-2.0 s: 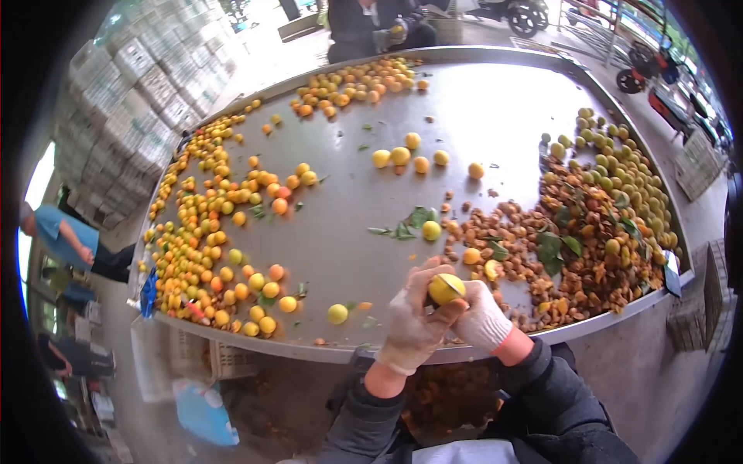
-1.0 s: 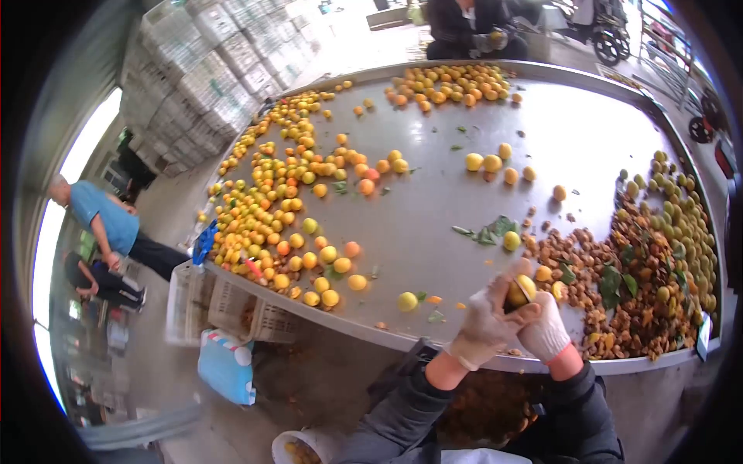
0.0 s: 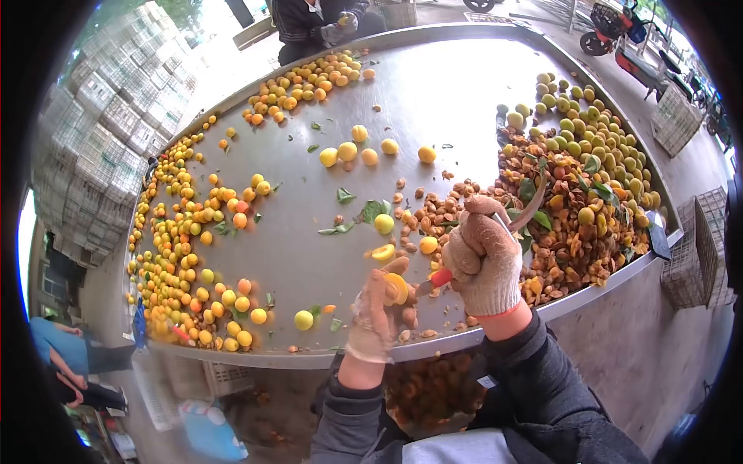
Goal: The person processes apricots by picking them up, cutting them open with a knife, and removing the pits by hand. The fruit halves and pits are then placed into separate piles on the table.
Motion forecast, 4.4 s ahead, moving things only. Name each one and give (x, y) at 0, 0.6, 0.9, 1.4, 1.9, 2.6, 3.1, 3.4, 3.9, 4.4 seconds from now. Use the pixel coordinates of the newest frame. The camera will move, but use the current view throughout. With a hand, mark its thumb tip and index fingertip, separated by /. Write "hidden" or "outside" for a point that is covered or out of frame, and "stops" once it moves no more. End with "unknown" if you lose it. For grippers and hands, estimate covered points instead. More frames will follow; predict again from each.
curved knife with red handle: (497, 235) (506, 262) (481, 258) (493, 235) (472, 265) (463, 244) (483, 227) (401, 289) (381, 308) (431, 251)
yellow apricot: (395, 289) (422, 303) (423, 309) (402, 296) (418, 308) (417, 301) (416, 296) (364, 266) stops
left hand: (372, 270)/(403, 263) (404, 269)/(429, 285) (413, 284)/(424, 291) (378, 266)/(414, 284) (405, 275)/(421, 292) (415, 293)/(420, 294) (418, 301)/(413, 282) (360, 265)/(396, 273) (359, 274)/(385, 270) (366, 277)/(377, 263)
right hand: (468, 221)/(465, 205) (451, 257)/(453, 242) (427, 263)/(425, 246) (459, 227)/(458, 214) (427, 259)/(424, 247) (436, 236)/(433, 228) (460, 212)/(455, 203) (383, 298)/(373, 284) (373, 309)/(374, 304) (416, 253)/(418, 250)

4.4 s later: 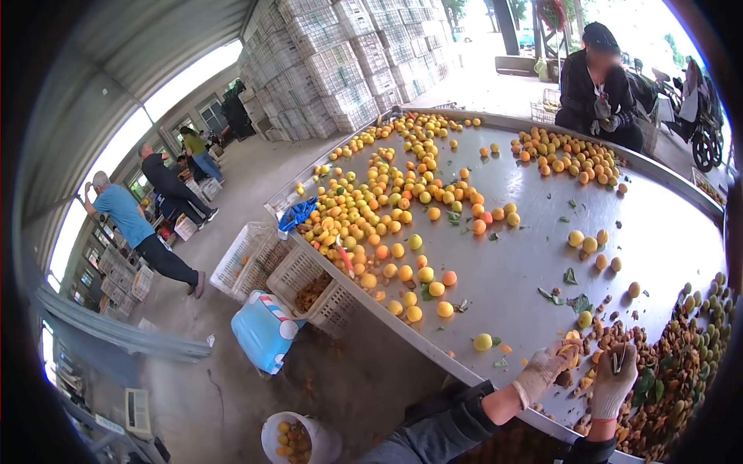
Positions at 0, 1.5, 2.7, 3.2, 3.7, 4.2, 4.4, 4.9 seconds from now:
curved knife with red handle: (616, 361) (664, 383) (682, 388) hidden hidden (664, 394) (678, 402) (651, 365)
yellow apricot: (571, 340) (568, 438) hidden hidden hidden hidden hidden hidden
yellow apricot: (576, 238) (576, 238) (576, 238) (576, 238) (573, 244) (553, 320) (531, 324) (405, 334)
left hand: (572, 348)/(578, 344) (566, 424)/(575, 402) (618, 383)/(621, 372) (577, 264)/(573, 245) (574, 254)/(572, 239) (556, 326)/(552, 311) (534, 319)/(531, 306) (400, 322)/(397, 311)
right hand: (607, 356)/(611, 354) (655, 368)/(658, 358) (679, 374)/(682, 365) (684, 402)/(688, 396) (685, 395)/(686, 383) (659, 383)/(657, 375) (680, 374)/(676, 380) (640, 363)/(639, 360)

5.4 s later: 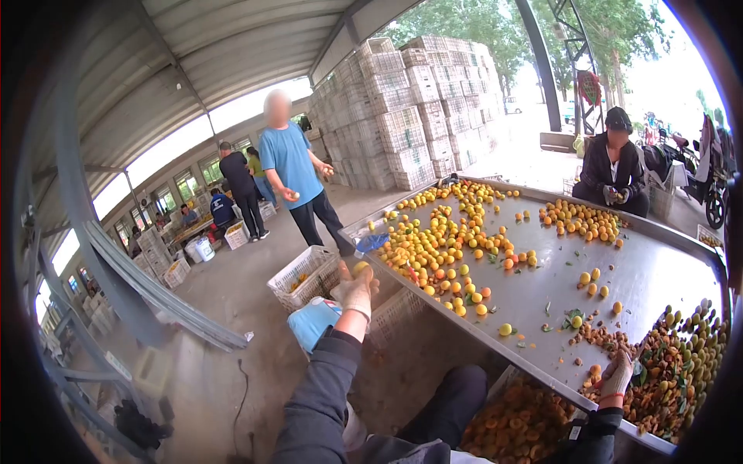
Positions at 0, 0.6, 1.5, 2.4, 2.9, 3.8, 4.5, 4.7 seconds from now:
curved knife with red handle: (633, 358) (630, 363) (633, 366) (633, 364) (639, 358) (582, 341) (572, 345) (574, 347)
yellow apricot: (361, 270) (325, 264) (374, 297) (379, 278) (510, 304) (572, 313) (575, 322) (574, 327)
left hand: (368, 268)/(340, 263) (334, 262)/(307, 258) (378, 294)/(362, 287) (386, 277)/(376, 268) (508, 302)/(509, 293) (565, 310)/(575, 306) (570, 322)/(576, 314) (572, 333)/(575, 316)
right hand: (615, 357)/(617, 347) (607, 366)/(615, 350) (620, 356)/(619, 362) (621, 357)/(621, 353) (624, 353)/(623, 346) (570, 341)/(569, 336) (566, 345)/(566, 338) (566, 347)/(565, 340)

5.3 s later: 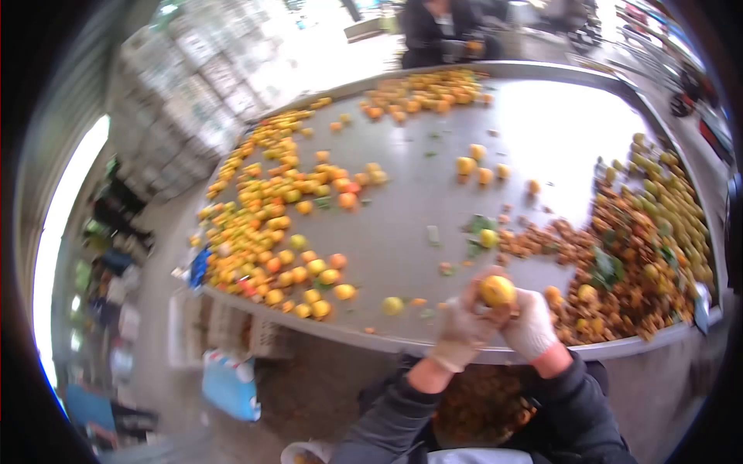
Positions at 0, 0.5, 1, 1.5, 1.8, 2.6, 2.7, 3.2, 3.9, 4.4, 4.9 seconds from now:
curved knife with red handle: hidden hidden hidden hidden (509, 302) (504, 310) (505, 310) (503, 297) (540, 278) (529, 293) (601, 270)
yellow apricot: (497, 291) (501, 291) (504, 288) (504, 286) (503, 288) (496, 286) (495, 286) (497, 283) (514, 280) (473, 268) (510, 295)
left hand: (516, 307)/(496, 272) (511, 299)/(503, 271) (518, 305)/(500, 266) (517, 306)/(498, 265) (517, 301)/(500, 268) (519, 305)/(499, 266) (518, 304)/(496, 265) (518, 299)/(496, 262) (512, 292)/(508, 256) (457, 254)/(473, 251) (505, 274)/(512, 274)
right hand: (494, 311)/(491, 304) (499, 301)/(494, 297) (502, 303)/(499, 297) (505, 302)/(497, 295) (496, 313)/(492, 308) (493, 317)/(487, 314) (490, 319)/(484, 318) (499, 301)/(496, 291) (517, 284)/(519, 261) (516, 296)/(512, 286) (574, 254)/(580, 236)

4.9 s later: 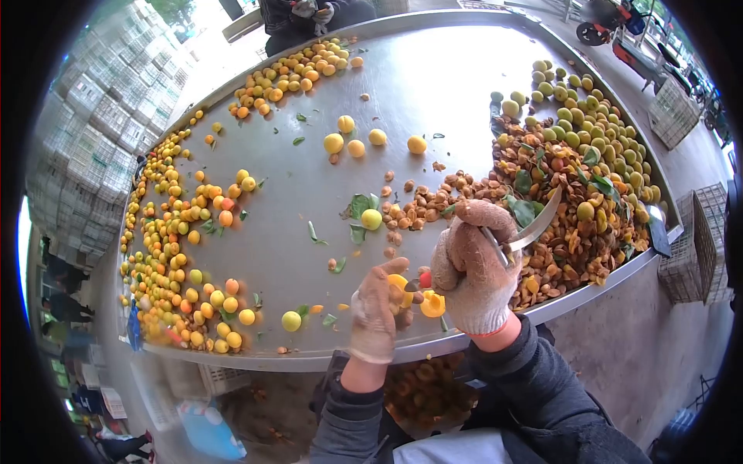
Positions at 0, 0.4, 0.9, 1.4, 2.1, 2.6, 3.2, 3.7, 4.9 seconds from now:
curved knife with red handle: (503, 248) (450, 277) (477, 228) (472, 224) (423, 245) (397, 249) (392, 280) (514, 218) (597, 216)
yellow apricot: (398, 290) (409, 291) (421, 292) (413, 288) (358, 268) (365, 276) (363, 269) hidden hidden
left hand: (381, 270)/(398, 262) (416, 275)/(417, 277) (400, 264)/(420, 269) (396, 267)/(420, 261) (338, 263)/(347, 245) (350, 274)/(351, 252) (361, 274)/(354, 257) (454, 307)/(442, 292) (332, 160)/(332, 141)
right hand: (457, 233)/(460, 209) (433, 260)/(415, 237) (449, 215)/(439, 198) (448, 206)/(441, 187) (388, 251)/(386, 238) (389, 260)/(393, 233) (390, 268)/(398, 260) (491, 210)/(490, 207) (574, 211)/(570, 209)

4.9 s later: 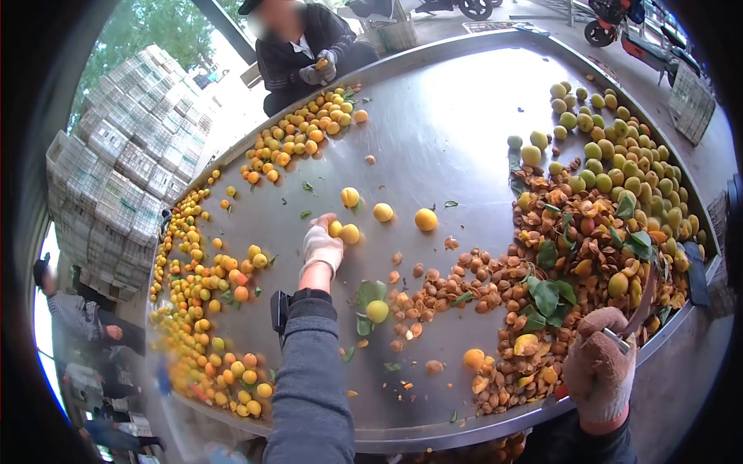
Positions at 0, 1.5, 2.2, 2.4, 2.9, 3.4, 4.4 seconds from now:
curved knife with red handle: (621, 336) (389, 401) (396, 387) (424, 357) (407, 360) (414, 353) hidden
yellow apricot: (334, 229) (353, 411) (356, 412) (367, 409) (350, 406) (349, 409) (353, 412)
orange apricot: (349, 233) (404, 245) stops
left hand: (336, 240)/(335, 218) (351, 421)/(343, 378) (381, 433)/(352, 386) (388, 422)/(354, 385) (369, 419)/(339, 385) (361, 428)/(352, 383) (380, 421)/(335, 386)
right hand: (593, 333)/(590, 327) (376, 413)/(373, 403) (383, 401)/(377, 397) (415, 372)/(405, 357) (391, 375)/(382, 355) (403, 370)/(395, 353) (382, 409)/(372, 404)

